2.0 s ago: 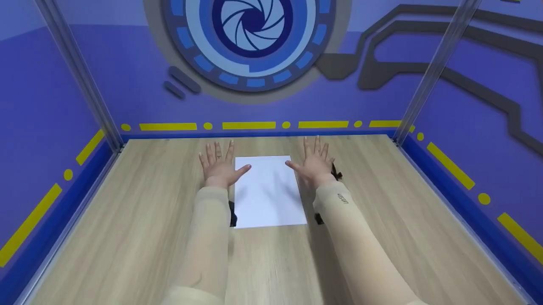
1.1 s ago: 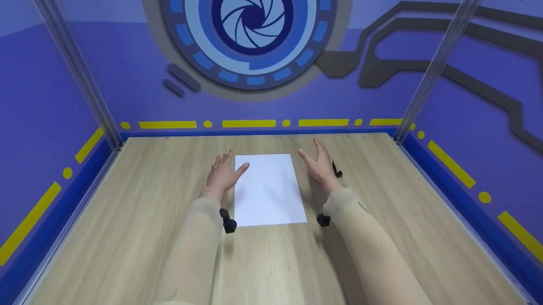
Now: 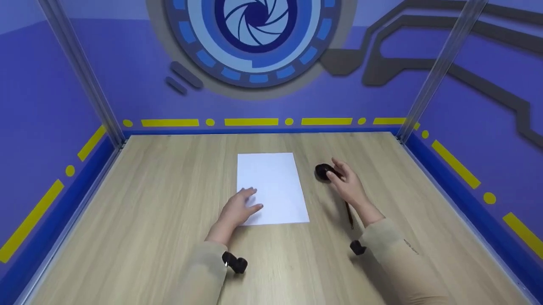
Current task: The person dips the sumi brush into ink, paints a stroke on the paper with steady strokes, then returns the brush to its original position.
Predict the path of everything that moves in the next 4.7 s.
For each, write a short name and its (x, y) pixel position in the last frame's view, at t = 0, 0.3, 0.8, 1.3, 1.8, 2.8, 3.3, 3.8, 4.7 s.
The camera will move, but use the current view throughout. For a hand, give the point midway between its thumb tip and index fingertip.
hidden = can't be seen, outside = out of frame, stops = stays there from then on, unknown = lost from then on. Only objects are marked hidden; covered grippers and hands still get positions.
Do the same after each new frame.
dark sumi brush: (344, 193) (344, 193) (344, 193) (344, 194) (344, 194) (343, 164) (368, 152) (370, 165) (367, 166)
right hand: (334, 168) (338, 176) (344, 189) (346, 195) (346, 198) (344, 169) (376, 153) (375, 166) (369, 166)

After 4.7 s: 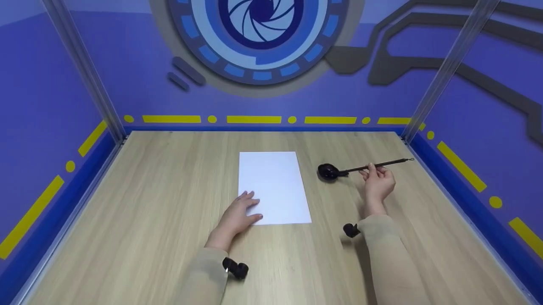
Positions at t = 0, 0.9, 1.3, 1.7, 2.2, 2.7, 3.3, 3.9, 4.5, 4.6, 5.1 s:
dark sumi brush: (371, 167) (367, 156) (366, 160) (365, 160) (368, 158) (370, 164) (366, 157) (361, 154) (360, 152) (361, 152) (363, 144)
right hand: (374, 167) (369, 156) (365, 161) (365, 161) (373, 157) (372, 165) (367, 159) (363, 156) (362, 154) (362, 153) (365, 145)

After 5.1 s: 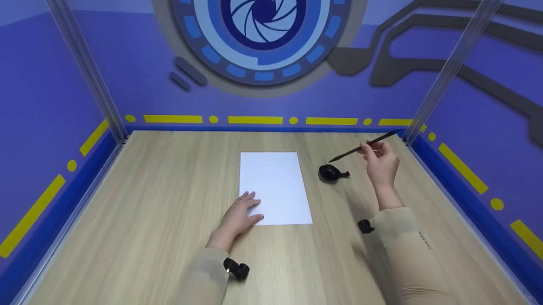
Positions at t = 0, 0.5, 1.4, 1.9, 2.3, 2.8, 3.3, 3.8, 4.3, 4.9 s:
dark sumi brush: (365, 146) (356, 140) (303, 147) (291, 157) (288, 163) (285, 164) (282, 165) stops
right hand: (366, 146) (362, 140) (313, 147) (300, 157) (297, 162) (293, 163) (289, 164) (284, 162) stops

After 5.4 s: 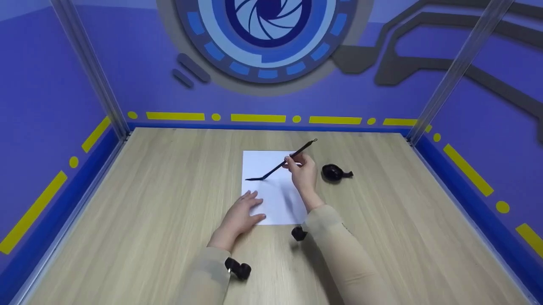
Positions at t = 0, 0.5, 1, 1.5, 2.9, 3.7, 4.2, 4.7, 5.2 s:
dark sumi brush: (287, 161) (292, 160) (296, 159) (301, 159) (315, 158) (322, 158) (324, 157) (327, 156) (334, 144)
right hand: (291, 160) (296, 160) (299, 159) (303, 159) (318, 159) (325, 158) (327, 158) (330, 157) (336, 146)

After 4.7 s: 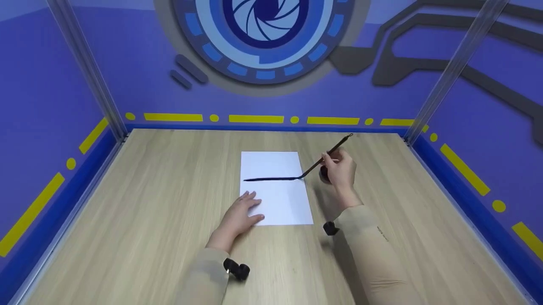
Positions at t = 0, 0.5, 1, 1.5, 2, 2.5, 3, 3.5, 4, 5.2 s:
dark sumi brush: (325, 157) (332, 144) (337, 143) (345, 154) (346, 166) (349, 179) (349, 189) (348, 193) stops
right hand: (328, 157) (334, 146) (337, 145) (342, 155) (346, 170) (347, 184) (352, 197) (350, 200) stops

